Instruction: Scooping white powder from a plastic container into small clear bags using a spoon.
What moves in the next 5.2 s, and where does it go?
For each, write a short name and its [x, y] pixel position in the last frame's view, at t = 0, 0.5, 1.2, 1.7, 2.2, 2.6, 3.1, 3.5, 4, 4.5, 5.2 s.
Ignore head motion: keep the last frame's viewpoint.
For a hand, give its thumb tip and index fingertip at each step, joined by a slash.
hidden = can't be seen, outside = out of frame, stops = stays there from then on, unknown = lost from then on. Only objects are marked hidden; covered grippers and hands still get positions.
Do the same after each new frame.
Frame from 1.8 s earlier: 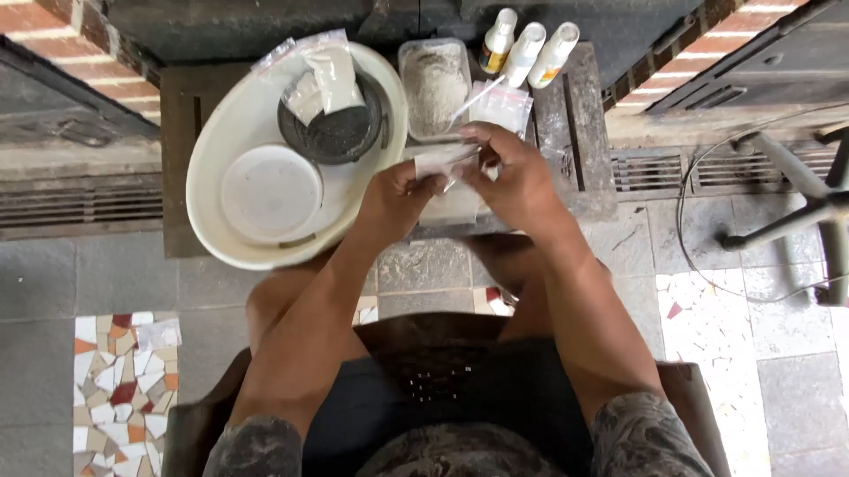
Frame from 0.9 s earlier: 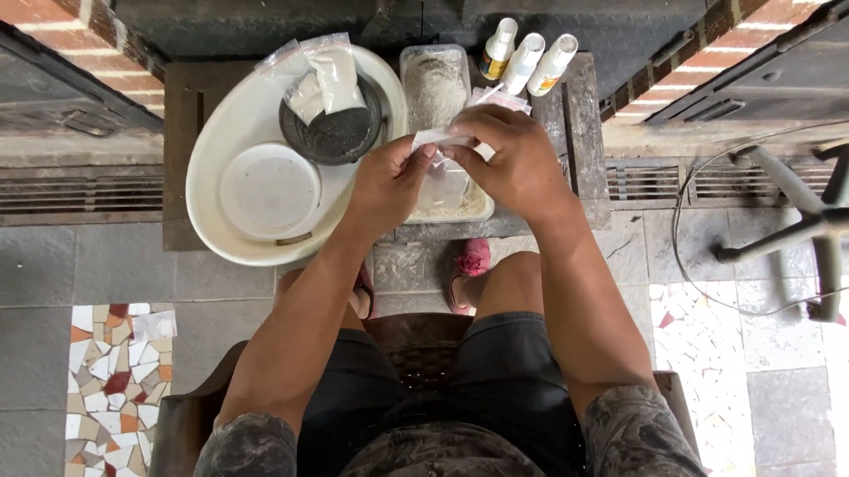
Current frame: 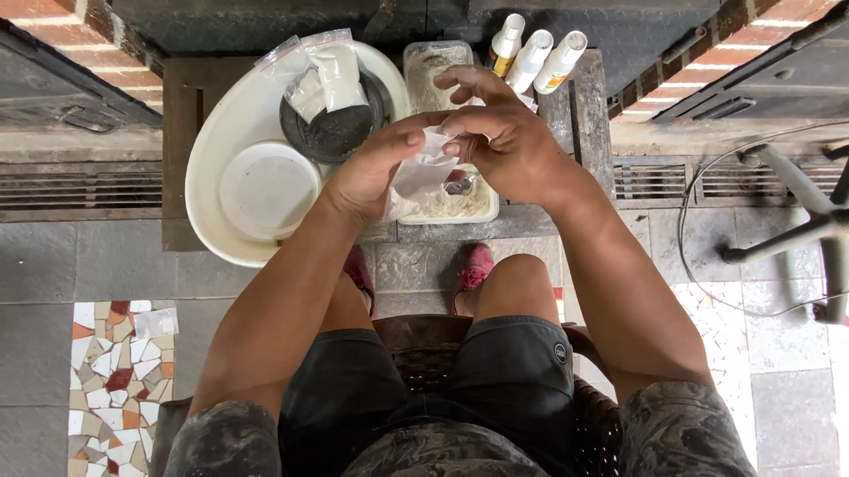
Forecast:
small clear zip bag: [422, 172] [432, 174] [458, 157] [456, 158] [463, 163] [430, 151] [425, 142] [423, 162] [441, 164] [451, 169] [416, 138]
left hand: [424, 136]/[461, 118] [456, 153]/[472, 142] [493, 128]/[502, 96] [484, 136]/[492, 119] [487, 128]/[501, 126] [443, 101]/[472, 111] [442, 160]/[438, 101] [459, 190]/[436, 106] [469, 184]/[448, 105] [455, 177]/[461, 138] [430, 130]/[421, 138]
right hand: [445, 142]/[444, 148] [453, 144]/[440, 158] [482, 119]/[476, 124] [474, 120]/[464, 131] [485, 118]/[482, 126] [464, 123]/[455, 126] [444, 162]/[453, 167] [459, 184]/[421, 154] [458, 182]/[467, 194] [460, 205]/[439, 177] [504, 110]/[491, 97]

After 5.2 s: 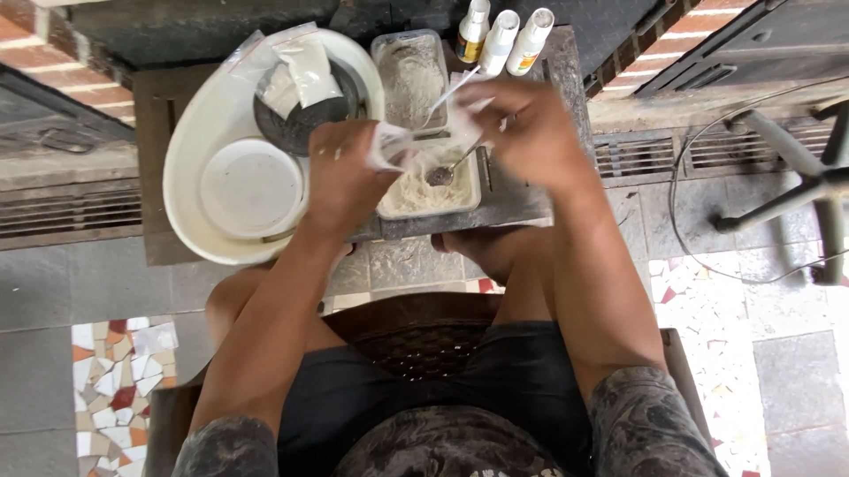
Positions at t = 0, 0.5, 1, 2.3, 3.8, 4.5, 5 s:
small clear zip bag: [389, 146] [364, 135] [363, 129] [357, 133] [356, 131] [364, 141] [366, 142]
white plastic spoon: [446, 95] [446, 95] [444, 109] [443, 71] [438, 88] [433, 75] [437, 77]
left hand: [401, 138]/[393, 146] [378, 139]/[359, 127] [387, 137]/[361, 123] [384, 141]/[359, 131] [384, 135]/[359, 117] [391, 149]/[367, 127] [394, 152]/[370, 127]
right hand: [470, 113]/[455, 101] [461, 80]/[488, 71] [463, 81]/[475, 106] [468, 68]/[462, 69] [455, 75]/[443, 83] [458, 72]/[445, 71] [462, 66]/[449, 74]

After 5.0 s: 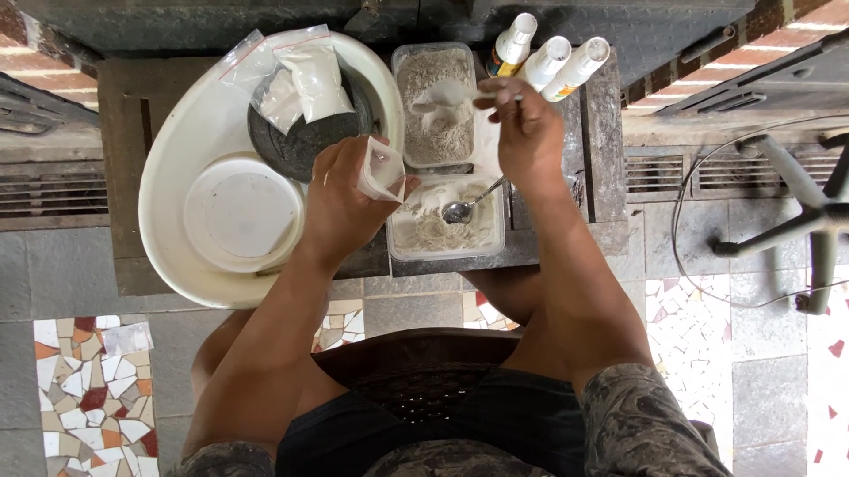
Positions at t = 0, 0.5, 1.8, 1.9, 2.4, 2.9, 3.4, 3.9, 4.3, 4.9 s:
small clear zip bag: [381, 170] [381, 171] [383, 173] [384, 173] [389, 167] [393, 157] [403, 157] [395, 150] [395, 154] [400, 155]
white plastic spoon: [470, 94] [463, 112] [477, 105] [479, 104] [508, 95] [498, 125] [483, 142] [523, 113] [509, 105] [506, 103]
left hand: [413, 184]/[387, 151] [412, 186]/[384, 153] [414, 187]/[387, 159] [414, 188]/[386, 154] [421, 183]/[384, 142] [421, 173]/[383, 135] [428, 172]/[393, 138] [419, 167]/[384, 124] [412, 173]/[383, 132] [428, 175]/[389, 135]
right hand: [503, 88]/[484, 93] [482, 103]/[469, 104] [505, 93]/[488, 95] [512, 90]/[492, 93] [558, 81]/[541, 79] [573, 100]/[553, 103] [530, 126]/[514, 119] [588, 102]/[571, 97] [534, 91]/[521, 94] [535, 86]/[517, 92]

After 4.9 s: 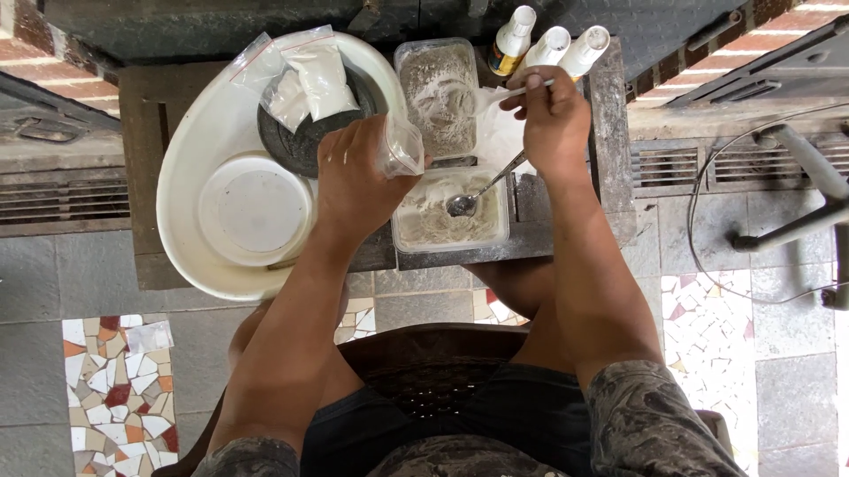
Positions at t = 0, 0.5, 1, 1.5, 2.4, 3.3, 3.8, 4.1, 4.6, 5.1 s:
small clear zip bag: [402, 147] [407, 142] [410, 140] [414, 139] [425, 137] [372, 153] [377, 155] stops
white plastic spoon: [505, 94] [513, 92] [513, 93] [514, 92] [479, 130] [489, 115] [490, 104] [488, 103] [490, 98] [497, 93]
left hand: [430, 166]/[391, 128] [425, 157]/[400, 124] [423, 156]/[408, 136] [423, 161]/[408, 130] [444, 156]/[413, 117] [398, 165]/[360, 126] [402, 167]/[372, 146] [402, 166]/[369, 144] [404, 171]/[370, 137] [405, 172]/[368, 133]
right hand: [534, 76]/[516, 83] [546, 73]/[529, 77] [547, 72]/[531, 76] [557, 69]/[540, 72] [505, 119]/[486, 127] [525, 83]/[511, 90] [524, 79]/[509, 87] [522, 82]/[508, 87] [527, 81]/[513, 84] [547, 70]/[533, 75]

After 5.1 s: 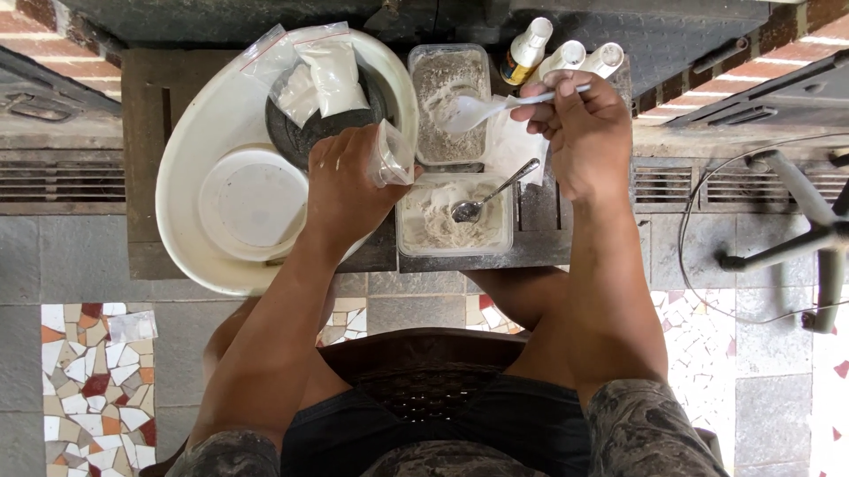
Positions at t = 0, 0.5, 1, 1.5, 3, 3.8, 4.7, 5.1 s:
white plastic spoon: [513, 102] [470, 132] [482, 139] [485, 119] [512, 114] [472, 134] [489, 91] [480, 80]
left hand: [416, 174]/[381, 132] [421, 172]/[385, 136] [414, 170]/[387, 140] [412, 171]/[381, 140] [414, 175]/[380, 136] [424, 178]/[397, 142] [402, 165]/[368, 132] [403, 166]/[372, 134]
right hand: [565, 82]/[552, 87] [513, 110]/[504, 116] [536, 128]/[501, 137] [517, 98]/[503, 104] [549, 93]/[534, 93] [511, 116]/[492, 123] [526, 79]/[511, 78] [513, 78]/[499, 71]

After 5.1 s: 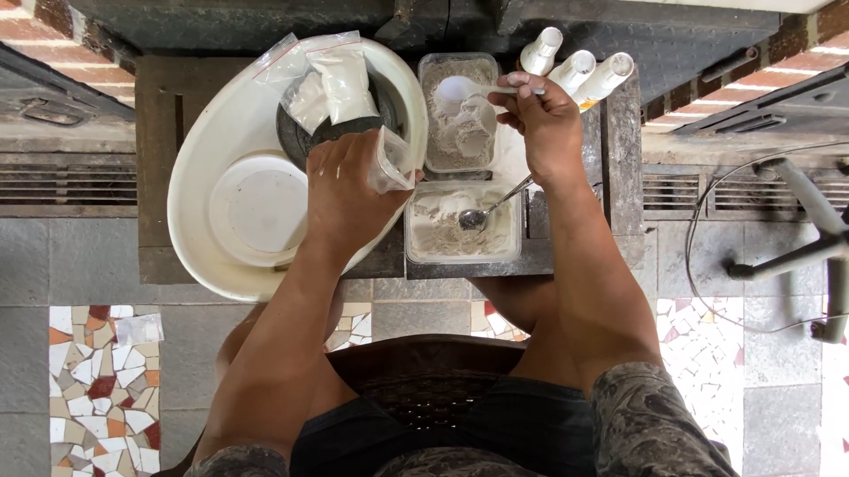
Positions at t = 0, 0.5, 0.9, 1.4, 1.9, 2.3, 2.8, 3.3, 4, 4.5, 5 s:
white plastic spoon: [491, 89] [505, 95] [487, 117] [517, 100] [512, 110] [513, 114] [521, 107] [518, 110] [497, 135] [428, 177] [524, 125]
right hand: [523, 87]/[510, 80] [539, 91]/[524, 85] [512, 103]/[496, 105] [554, 91]/[536, 90] [543, 98]/[527, 101] [542, 98]/[521, 105] [561, 92]/[543, 93] [557, 93]/[537, 97] [563, 108]/[536, 116] [452, 186]/[439, 181] [567, 96]/[548, 102]

